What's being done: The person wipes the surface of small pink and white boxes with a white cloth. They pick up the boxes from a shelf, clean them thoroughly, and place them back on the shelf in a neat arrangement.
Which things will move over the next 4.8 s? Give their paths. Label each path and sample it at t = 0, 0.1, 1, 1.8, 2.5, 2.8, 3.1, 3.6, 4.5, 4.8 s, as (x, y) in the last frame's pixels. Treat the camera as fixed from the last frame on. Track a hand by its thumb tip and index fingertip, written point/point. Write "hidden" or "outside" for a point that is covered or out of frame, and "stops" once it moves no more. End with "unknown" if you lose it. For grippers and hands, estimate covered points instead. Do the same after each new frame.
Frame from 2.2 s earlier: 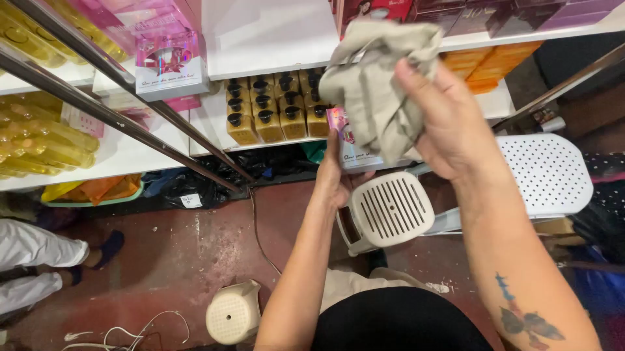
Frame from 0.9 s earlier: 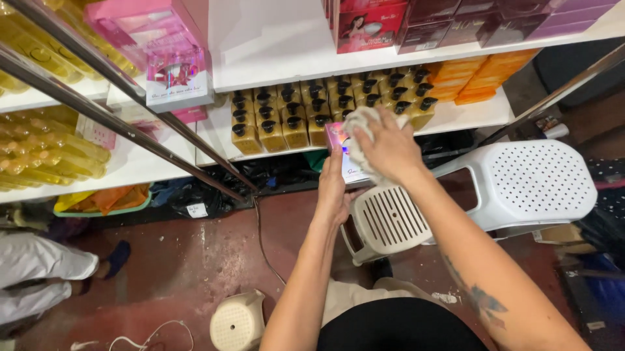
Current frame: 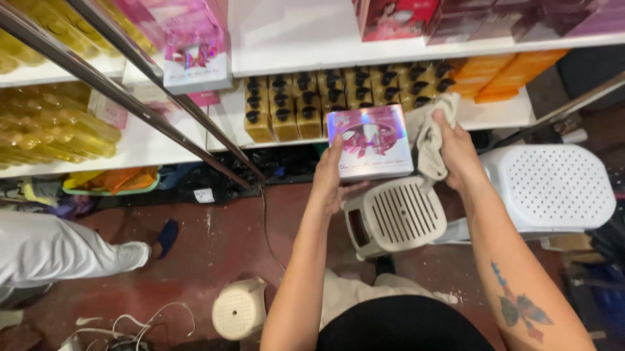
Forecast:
white cloth: (432, 137) (424, 140) (344, 92) (318, 111) (294, 117) (348, 141) (386, 157) (414, 135) (395, 128) (383, 136)
pink and white box: (369, 142) (355, 136) (317, 63) (322, 34) stops
pink and white box: (195, 59) (195, 59) (195, 59) (195, 59) (240, 86) (311, 114) (344, 138) (385, 142) (389, 160) (413, 140)
left hand: (337, 137)/(348, 144) (323, 133)/(337, 136) (318, 93)/(275, 59) (213, 82)/(187, 87) (234, 108)/(236, 112) (296, 137)/(294, 136) (306, 128)/(333, 128) (364, 131)/(388, 133) (375, 134)/(392, 133) (363, 137)/(385, 132)
right hand: (438, 113)/(426, 116) (428, 121)/(421, 121) (336, 90)/(347, 73) (313, 99)/(330, 87) (301, 95)/(299, 97) (338, 120)/(342, 108) (376, 139)/(372, 133) (406, 133)/(420, 106) (386, 131)/(411, 103) (375, 167)/(381, 137)

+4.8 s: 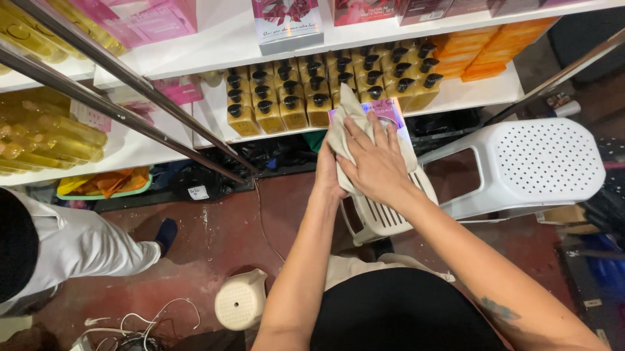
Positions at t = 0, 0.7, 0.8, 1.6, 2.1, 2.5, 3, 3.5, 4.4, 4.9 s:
white cloth: (349, 127) (408, 143) (430, 142) (351, 116) (394, 94) (410, 144) (418, 124) (390, 124) (357, 113) (389, 123)
pink and white box: (381, 129) (363, 127) (367, 125) (383, 115) (374, 133) (365, 121) (383, 115) (353, 127) (369, 144) (363, 133)
left hand: (331, 128)/(354, 122) (325, 119)/(349, 119) (325, 117)/(350, 117) (341, 130)/(356, 122) (343, 120)/(359, 120) (328, 110)/(350, 111) (371, 122)/(350, 112) (315, 116)/(367, 111) (336, 122)/(377, 119) (326, 120)/(368, 122)
right hand: (342, 159)/(347, 127) (405, 150)/(410, 119) (433, 129)/(431, 126) (345, 142)/(348, 114) (393, 96)/(409, 81) (405, 126)/(395, 119) (408, 125)/(416, 104) (386, 127)/(390, 93) (352, 124)/(360, 94) (382, 138)/(401, 103)

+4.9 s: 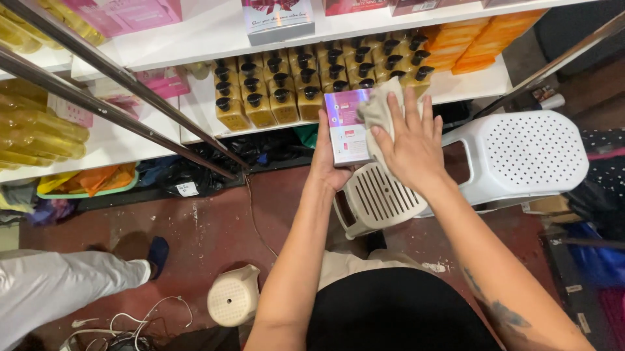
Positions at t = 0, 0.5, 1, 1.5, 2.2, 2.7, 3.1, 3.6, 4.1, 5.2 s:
white cloth: (381, 115) (349, 128) (368, 100) (355, 118) (419, 128) (418, 150) (420, 148) (480, 106) (488, 105) (352, 85)
pink and white box: (355, 125) (395, 128) (364, 134) (388, 119) (389, 111) (386, 113) (378, 110) (381, 113) (381, 113) (356, 123)
left hand: (318, 112)/(361, 115) (332, 122)/(366, 123) (333, 118)/(371, 121) (324, 120)/(357, 119) (349, 108)/(368, 110) (358, 115)/(364, 123) (345, 112)/(359, 117) (342, 108)/(359, 112) (340, 109)/(359, 113) (332, 114)/(349, 115)
right hand: (375, 130)/(393, 94) (338, 169)/(337, 135) (368, 107)/(380, 80) (338, 166)/(345, 127) (409, 128)/(417, 106) (433, 122)/(420, 119) (444, 119)/(427, 116) (515, 82)/(498, 76) (524, 80)/(507, 69) (352, 95)/(363, 71)

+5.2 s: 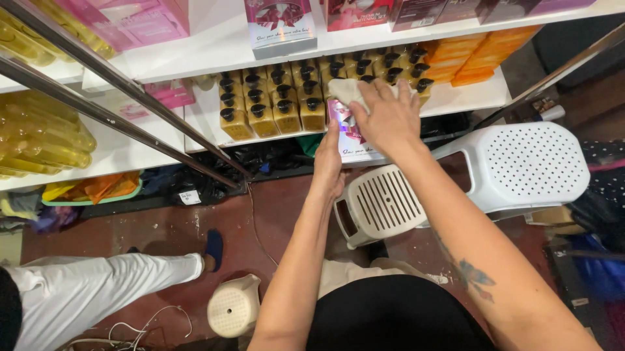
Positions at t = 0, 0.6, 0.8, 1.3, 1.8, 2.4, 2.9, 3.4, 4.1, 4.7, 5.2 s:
white cloth: (352, 95) (377, 124) (350, 124) (330, 93) (352, 117) (322, 77) (320, 68) (335, 68) (439, 55) (531, 30) outside
pink and white box: (356, 132) (359, 115) (376, 114) (335, 130) (308, 93) (281, 43) (290, 29) (287, 7) stops
left hand: (332, 123)/(350, 124) (332, 119)/(352, 123) (332, 120)/(352, 119) (309, 118)/(327, 114) (270, 90)/(290, 92) (248, 44)/(244, 47) (259, 27)/(254, 33) (281, 40)/(242, 27) (374, 32)/outside outside outside
right hand: (352, 105)/(362, 81) (364, 159)/(367, 138) (356, 144)/(361, 120) (330, 106)/(335, 84) (366, 85)/(342, 102) (324, 61)/(317, 56) (321, 57)/(320, 47) (329, 67)/(329, 58) (432, 50)/(435, 41) outside outside

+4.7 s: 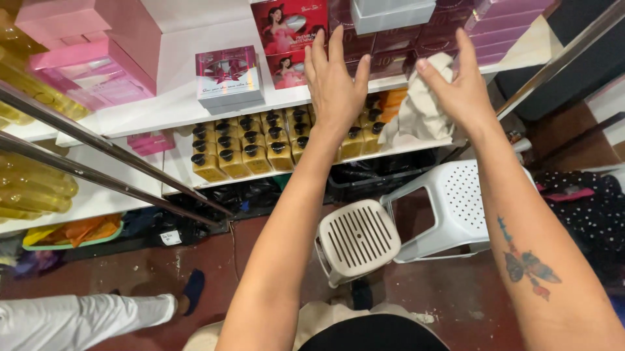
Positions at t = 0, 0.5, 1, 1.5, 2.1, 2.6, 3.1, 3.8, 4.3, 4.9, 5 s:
white cloth: (422, 105) (435, 45) (428, 33) (444, 32) (423, 151) (430, 146) (317, 158) (319, 177) (317, 173) (321, 161) (324, 161)
pink and white box: hidden (402, 2) outside (421, 4) (395, 96) (336, 153) (340, 163) (328, 174) (331, 172) (325, 177) (324, 177)
left hand: (366, 58)/(337, 26) (384, 14)/outside outside (411, 7)/outside (354, 93)/(363, 86) (293, 149)/(321, 147) (296, 163)/(319, 157) (292, 166)/(316, 166) (294, 166)/(321, 163) (289, 169)/(317, 163) (289, 170)/(317, 164)
right hand: (421, 67)/(462, 31) (434, 10)/outside outside (452, 11)/outside (419, 141)/(439, 120) (426, 131)/(476, 110) (287, 205)/(306, 164) (308, 213)/(313, 182) (304, 196)/(320, 171) (300, 194)/(304, 163) (302, 191)/(306, 160)

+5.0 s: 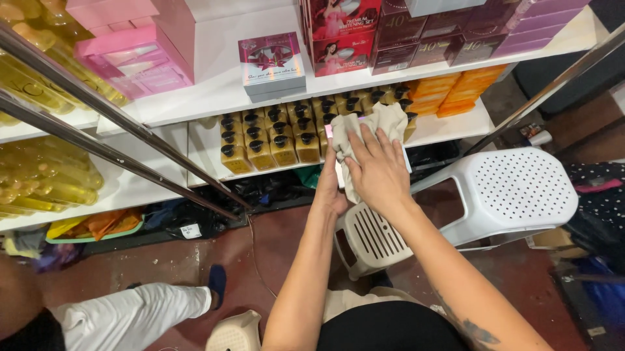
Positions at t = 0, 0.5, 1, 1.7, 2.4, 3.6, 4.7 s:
white cloth: (369, 132) (384, 128) (404, 126) (354, 130) (413, 130) (417, 160) (348, 139)
left hand: (330, 143)/(356, 138) (335, 143)/(359, 146) (339, 148)/(354, 146) (327, 147)/(348, 142) (325, 144)/(346, 144) (329, 143)/(345, 141) (320, 150)/(336, 145)
right hand: (346, 162)/(351, 131) (382, 141)/(391, 114) (406, 132)/(419, 107) (339, 158)/(342, 130) (412, 135)/(420, 120) (411, 132)/(388, 136) (317, 173)/(319, 142)

